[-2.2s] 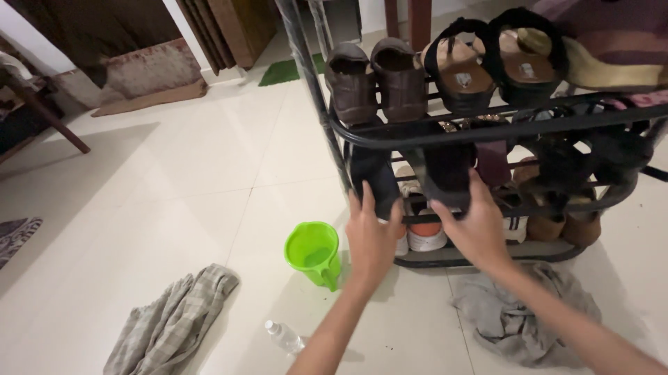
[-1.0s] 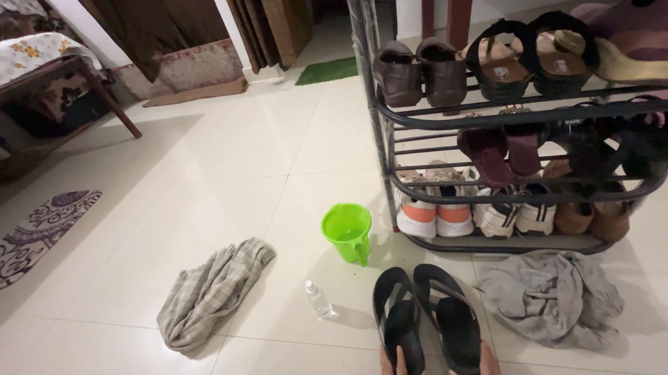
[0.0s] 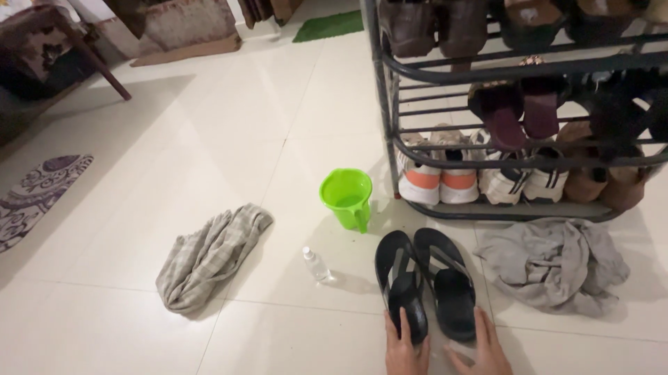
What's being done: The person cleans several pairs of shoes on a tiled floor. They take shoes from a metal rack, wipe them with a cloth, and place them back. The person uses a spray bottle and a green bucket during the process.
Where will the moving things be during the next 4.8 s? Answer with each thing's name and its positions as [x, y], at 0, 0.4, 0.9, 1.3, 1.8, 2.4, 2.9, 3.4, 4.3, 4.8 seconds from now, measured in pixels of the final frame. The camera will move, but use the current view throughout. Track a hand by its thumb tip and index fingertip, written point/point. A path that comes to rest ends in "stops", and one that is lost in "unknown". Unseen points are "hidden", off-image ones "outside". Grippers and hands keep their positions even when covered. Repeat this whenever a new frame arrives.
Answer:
small clear spray bottle: [317, 267] [317, 267] [317, 267] [317, 267] [317, 267] [317, 267] [316, 265] [319, 270] [331, 279] [301, 263]
left hand: [429, 339]/[400, 308] [430, 340]/[402, 313] [424, 345]/[407, 321] [419, 344]/[406, 321] [419, 339]/[401, 307] [355, 292]/[325, 271] [327, 270]/[298, 257] [327, 272]/[310, 261] [347, 283]/[310, 274] [314, 264]/[293, 256]
right hand: [450, 346]/[480, 304] [465, 349]/[492, 309] [458, 345]/[467, 311] [455, 341]/[465, 309] [457, 347]/[481, 305] [455, 344]/[474, 308] [447, 330]/[464, 298] [445, 329]/[454, 293] [471, 309]/[491, 283] [448, 321]/[476, 287]

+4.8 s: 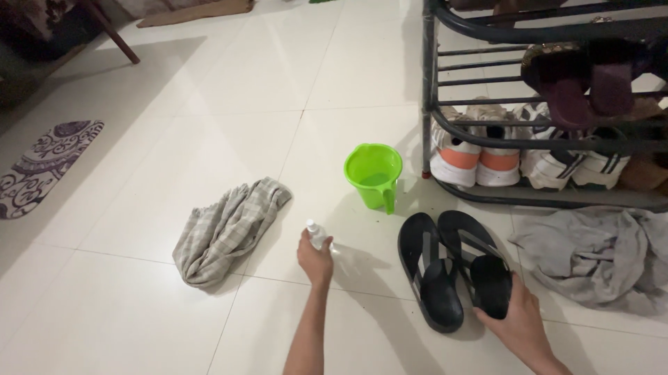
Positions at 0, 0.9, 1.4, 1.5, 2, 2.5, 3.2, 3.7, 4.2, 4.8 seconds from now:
black flip-flop with grey straps: [429, 272] [381, 279] [347, 277] [344, 275] [358, 266] stops
black flip-flop with grey straps: [477, 262] [421, 267] [383, 256] stops
small clear spray bottle: [317, 237] [305, 228] stops
plain grey cloth: [595, 256] [595, 256] [595, 256] [595, 256] outside outside stops
maroon beaded slipper: [562, 87] [562, 87] [562, 87] [562, 87] [562, 87] [555, 78] [564, 109] [468, 281] [435, 271] [440, 255]
maroon beaded slipper: [613, 79] [613, 79] [613, 79] [613, 79] [613, 79] [609, 77] [637, 95] [532, 263] [488, 264] [519, 255]
left hand: [331, 239]/[309, 230] [373, 300]/[364, 284] [364, 289]/[340, 254] [377, 279]/[357, 244] [490, 214]/[478, 170] [589, 108]/[549, 95] [579, 134]/[568, 136] [489, 332]/[481, 325] [453, 310]/[436, 307] outside
right hand: [475, 307]/[509, 273] [424, 315]/[452, 273] [451, 305]/[453, 261] [513, 296]/[513, 260] outside [583, 109]/[611, 81] [636, 122]/[624, 113] [549, 317]/[534, 301] [504, 309]/[498, 298] outside

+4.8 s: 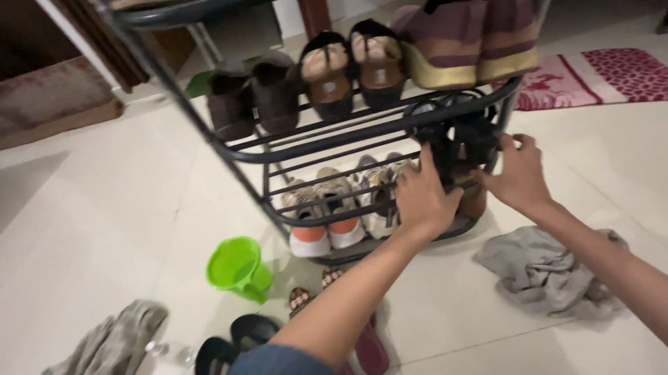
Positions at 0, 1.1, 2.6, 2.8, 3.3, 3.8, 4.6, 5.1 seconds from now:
black strappy sandal: [436, 135] [422, 138] [404, 291] [405, 293] [399, 294] stops
black strappy sandal: [478, 127] [484, 131] [443, 285] [443, 287] [438, 285] stops
left hand: [460, 188]/[422, 144] [446, 171]/[424, 144] [436, 351]/[407, 314] [439, 370]/[409, 317] outside/[412, 334] outside/[411, 328] [443, 359]/[406, 319] [434, 347]/[406, 322]
right hand: [474, 173]/[498, 132] [480, 160]/[492, 122] [442, 344]/[449, 319] [442, 348]/[449, 314] [456, 361]/[442, 311] [449, 337]/[435, 306] [450, 349]/[440, 305] [452, 355]/[440, 302]

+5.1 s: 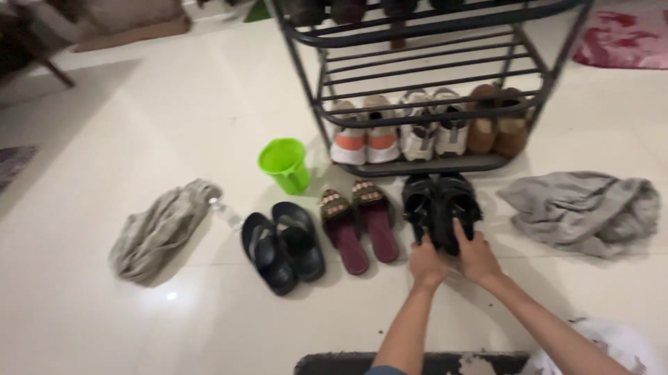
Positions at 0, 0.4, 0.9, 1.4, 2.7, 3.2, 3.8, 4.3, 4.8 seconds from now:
plain grey cloth: [582, 211] [594, 211] [564, 225] hidden [380, 293] [353, 299] [344, 300] [352, 307] [345, 299]
left hand: [444, 249]/[424, 228] [445, 255]/[427, 233] [344, 254]/[339, 236] [225, 261]/[227, 243] [278, 256]/[274, 253] [258, 250]/[243, 243] [268, 275]/[263, 271] [260, 272]/[258, 273] [258, 274]/[259, 269]
right hand: [458, 260]/[457, 218] [522, 225]/[545, 191] [539, 237]/[558, 202] unknown

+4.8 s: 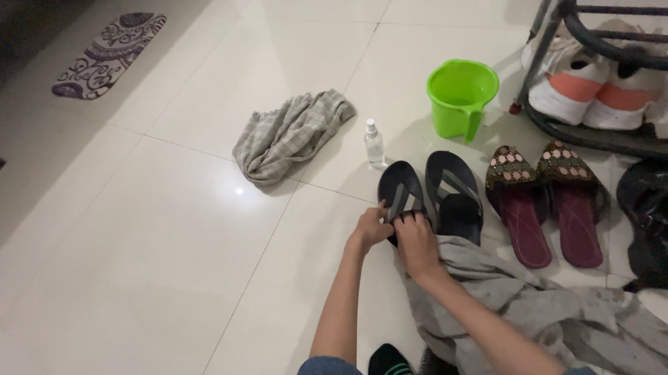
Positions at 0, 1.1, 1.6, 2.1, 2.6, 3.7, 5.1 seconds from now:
black flip-flop with grey straps: [403, 203] [391, 213] [411, 211] [409, 214] [409, 207] [411, 216] [395, 257]
plain grey cloth: [527, 312] [534, 322] [527, 315] [533, 319] [531, 315] [529, 319] [542, 323]
left hand: [388, 230]/[388, 224] [434, 221]/[418, 218] [419, 217]/[429, 218] [387, 213]/[419, 220] [451, 262]/[438, 230] [402, 252]/[386, 222] [369, 258]/[374, 244]
right hand: [401, 234]/[396, 223] [455, 273]/[445, 257] [464, 229]/[443, 203] [438, 256]/[424, 225] [440, 234]/[411, 221] [414, 266]/[405, 249] [436, 285]/[417, 257]

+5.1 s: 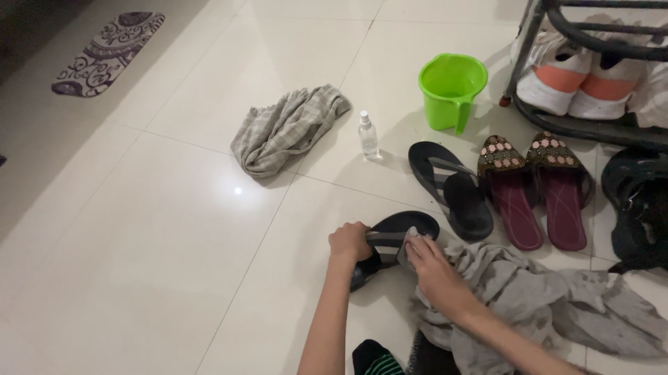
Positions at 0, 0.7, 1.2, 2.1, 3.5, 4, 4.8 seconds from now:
black flip-flop with grey straps: [388, 244] [387, 245] [380, 246] [378, 238] [395, 235] [396, 225] [412, 243]
plain grey cloth: [527, 302] [522, 301] [503, 300] [505, 305] [525, 293] [535, 306] [483, 262]
left hand: [363, 245]/[369, 232] [361, 234]/[365, 235] [365, 228]/[368, 230] [354, 236]/[346, 228] [386, 214]/[392, 206] [379, 215]/[386, 205] [379, 218]/[401, 201]
right hand: [427, 269]/[409, 242] [443, 253]/[430, 229] [428, 236]/[400, 226] [478, 249]/[468, 231] [410, 237]/[402, 218] [439, 306]/[421, 274] [436, 157]/[424, 145]

